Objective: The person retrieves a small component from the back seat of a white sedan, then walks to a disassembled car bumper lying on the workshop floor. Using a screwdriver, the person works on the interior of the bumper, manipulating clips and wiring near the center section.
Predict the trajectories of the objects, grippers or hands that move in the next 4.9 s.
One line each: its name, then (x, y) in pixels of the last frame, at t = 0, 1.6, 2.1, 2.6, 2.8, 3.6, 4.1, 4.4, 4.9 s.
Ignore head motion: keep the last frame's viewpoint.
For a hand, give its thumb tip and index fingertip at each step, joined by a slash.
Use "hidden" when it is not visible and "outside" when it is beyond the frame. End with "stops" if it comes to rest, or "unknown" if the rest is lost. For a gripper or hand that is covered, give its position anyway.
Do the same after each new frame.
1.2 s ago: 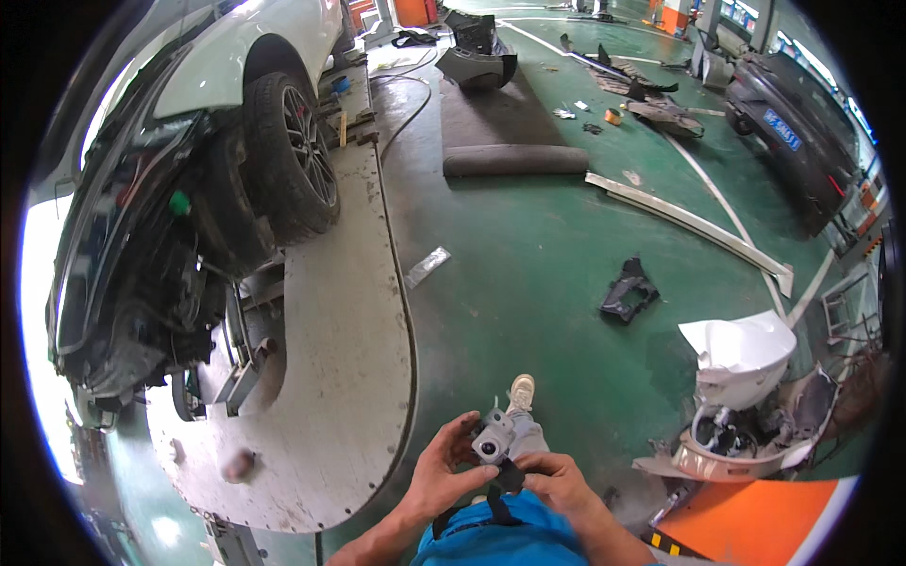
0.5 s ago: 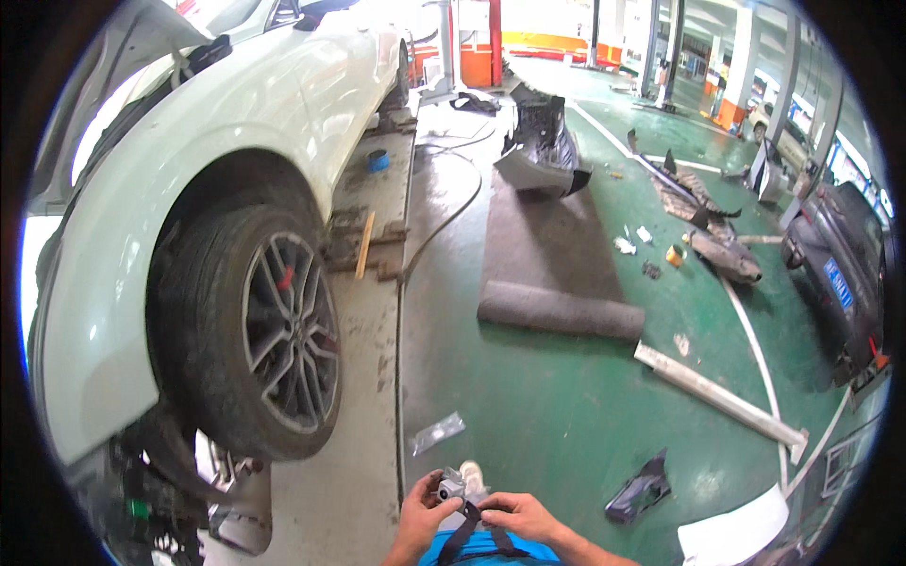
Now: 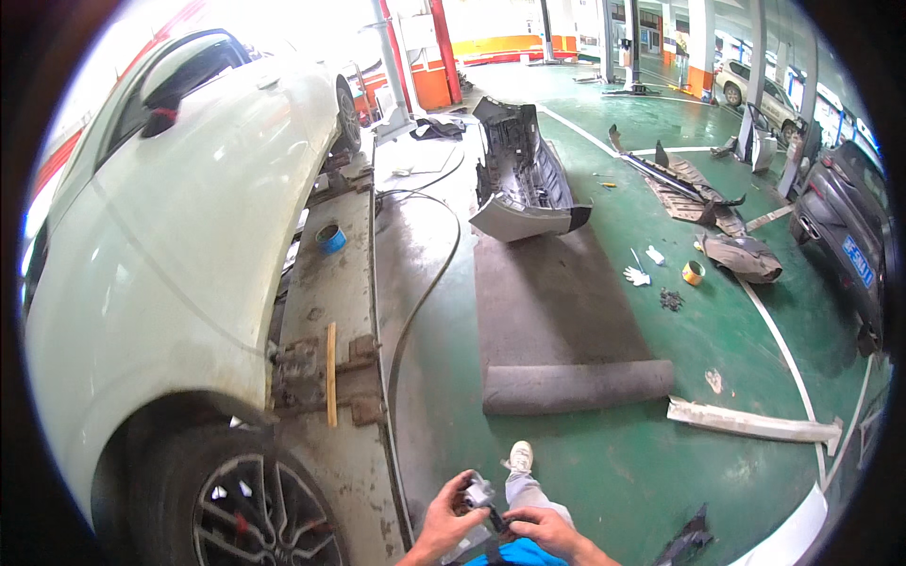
small camera module with black bracket: (480, 497) (410, 150) (420, 135) (436, 123) (445, 120) (478, 163) (496, 193) (505, 197) (505, 197)
left hand: (485, 511)/(467, 475) (412, 149)/(407, 147) (417, 130)/(420, 132) (429, 123)/(436, 127) (441, 120)/(446, 124) (473, 160)/(477, 165) (492, 191)/(494, 195) (500, 196)/(503, 199) (501, 196)/(505, 198)
right hand: (512, 526)/(500, 519) (419, 150)/(413, 157) (425, 137)/(427, 141) (440, 121)/(445, 123) (451, 119)/(457, 120) (480, 161)/(484, 166) (497, 190)/(502, 195) (507, 196)/(513, 201) (511, 205)/(516, 210)

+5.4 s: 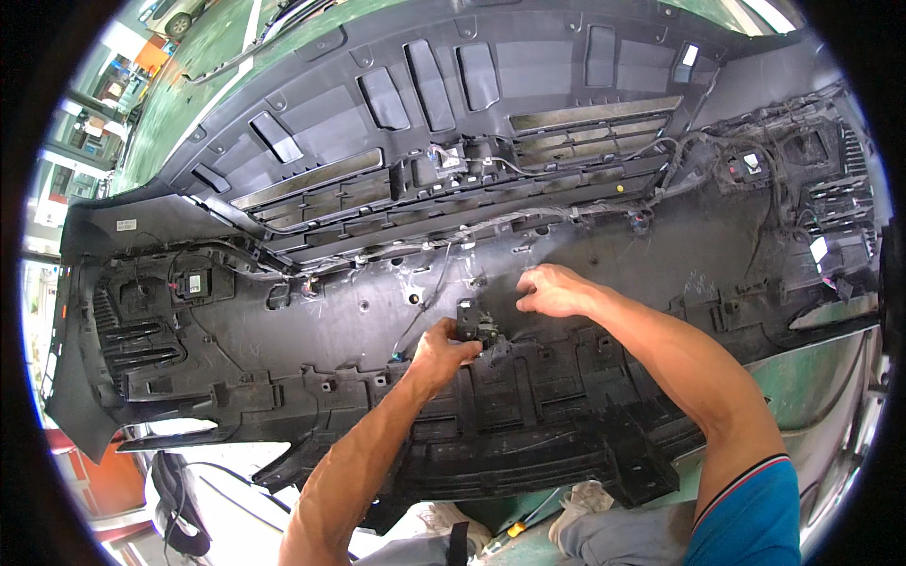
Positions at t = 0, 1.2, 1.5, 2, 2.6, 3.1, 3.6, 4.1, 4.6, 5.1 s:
left hand: (481, 346)/(469, 333) (464, 333)/(468, 332) (465, 330)/(471, 333) (472, 332)/(471, 334) (472, 332)/(467, 334) (471, 333)/(467, 336) (470, 330)/(466, 335) (466, 327)/(467, 336) (461, 326)/(461, 333) (477, 345)/(454, 344)
right hand: (521, 305)/(521, 288) (505, 330)/(492, 315) (506, 329)/(494, 317) (508, 333)/(497, 316) (515, 338)/(502, 324) (515, 340)/(507, 326) (508, 341)/(506, 324) (487, 333)/(495, 317) (503, 336)/(500, 317) (501, 338)/(503, 315)

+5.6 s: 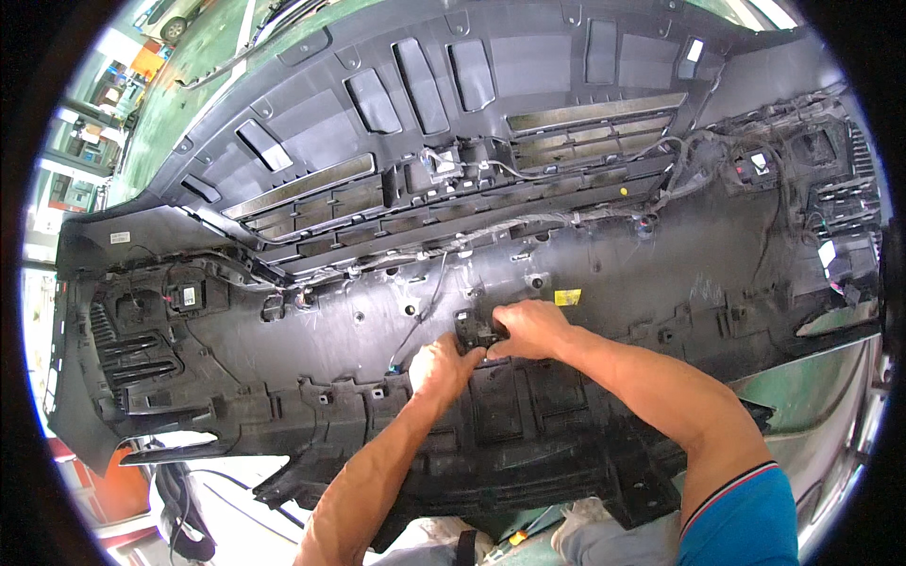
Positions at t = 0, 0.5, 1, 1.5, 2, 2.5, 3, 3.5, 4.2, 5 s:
black wire with blue connector: (423, 318) (423, 318) (423, 318) (423, 318) (423, 318) (423, 318) (423, 318) (423, 318) (424, 308) (438, 334)
left hand: (484, 351)/(453, 352) (469, 358)/(451, 361) (464, 358)/(453, 368) (463, 349)/(452, 359) (433, 406)/(428, 386) (386, 414)/(381, 394) (381, 385)/(376, 372) (379, 384)/(373, 369) (427, 320)/(412, 305) (443, 326)/(444, 325)
right hand: (495, 355)/(507, 327) (503, 352)/(513, 336) (505, 355)/(516, 341) (505, 351)/(514, 335) (522, 349)/(525, 330) (580, 548)/(564, 520) outside/(555, 562) (549, 514)/(548, 510) (541, 517)/(542, 512) (539, 515)/(538, 513)

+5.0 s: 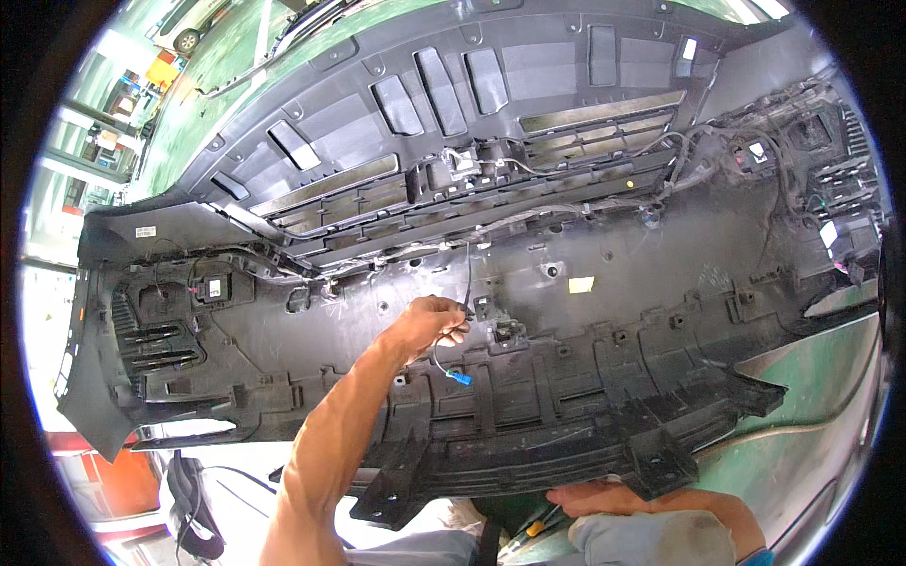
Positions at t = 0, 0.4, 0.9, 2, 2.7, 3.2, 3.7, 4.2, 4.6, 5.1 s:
yellow and green screwdriver: (535, 528) (535, 528) (535, 528) outside hidden hidden hidden hidden hidden hidden
black wire with blue connector: (460, 317) (460, 315) (436, 302) (298, 250) hidden hidden hidden hidden hidden hidden
left hand: (464, 314)/(465, 315) (460, 314)/(462, 314) (431, 316)/(431, 298) unknown

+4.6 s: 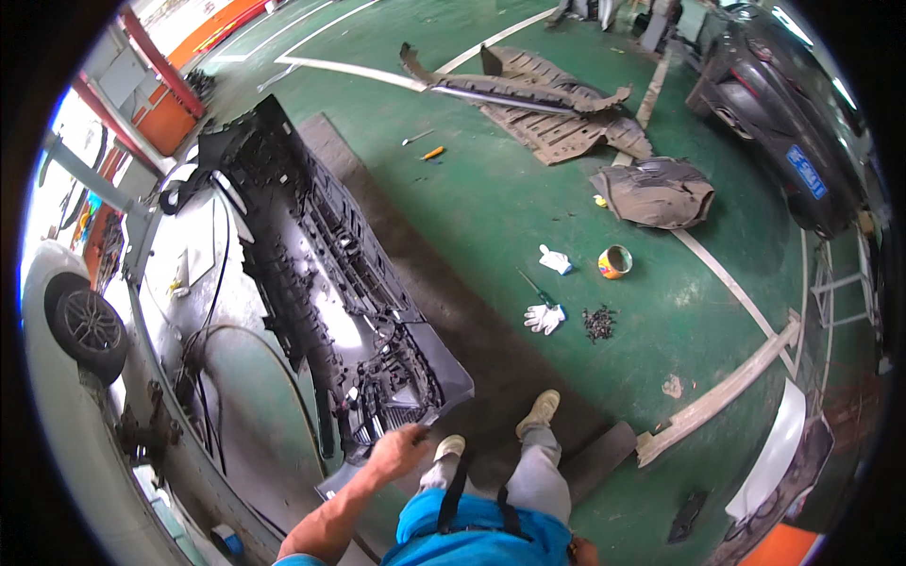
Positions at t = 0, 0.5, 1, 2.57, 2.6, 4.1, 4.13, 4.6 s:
yellow and green screwdriver: hidden (666, 295) (577, 190) (474, 159) (474, 159) (376, 126) (368, 126) (301, 161)
small screw: hidden hidden hidden hidden hidden (360, 149) (358, 151) (325, 209)
left hand: (427, 447)/(426, 432) (464, 432)/(456, 429) (410, 237)/(404, 242) (421, 186)/(421, 184) (422, 186)/(422, 184) (361, 151)/(359, 152) (359, 154)/(357, 156) (326, 215)/(322, 215)
right hand: (576, 541)/(572, 540) (667, 303)/(667, 303) (584, 190)/(583, 197) (474, 155)/(474, 154) (474, 155)/(474, 154) (406, 120)/(407, 124) (399, 119)/(401, 123) (338, 142)/(337, 147)

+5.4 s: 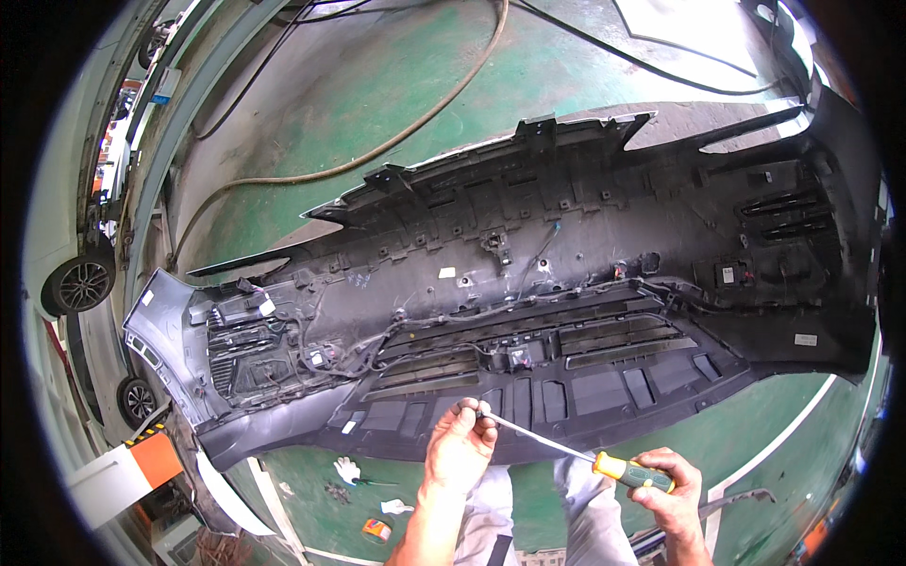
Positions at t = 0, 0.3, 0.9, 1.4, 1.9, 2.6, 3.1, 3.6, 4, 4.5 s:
yellow and green screwdriver: (609, 466) (621, 456) (635, 446) (632, 444) (621, 382) (556, 248) (545, 251) (533, 250) (500, 250) (504, 251)
small screw: (480, 413) (492, 406) (503, 397) (503, 399) (504, 359) (498, 252) (495, 258) (490, 259) (474, 261) (477, 262)
left hand: (464, 413)/(469, 405) (476, 408)/(481, 400) (487, 398)/(493, 390) (491, 400)/(496, 391) (486, 357)/(496, 351) (525, 457)/(541, 456) (546, 456)/(559, 457) (543, 451)/(558, 454) (548, 448)/(564, 450) (548, 442)/(566, 444)
right hand: (629, 498)/(643, 463) (644, 486)/(654, 451) (660, 473)/(667, 439) (655, 476)/(664, 442) (661, 399)/(681, 361) (576, 247)/(589, 232) (560, 250)/(573, 235) (545, 249)/(556, 232) (507, 249)/(513, 227) (514, 255)/(515, 237)

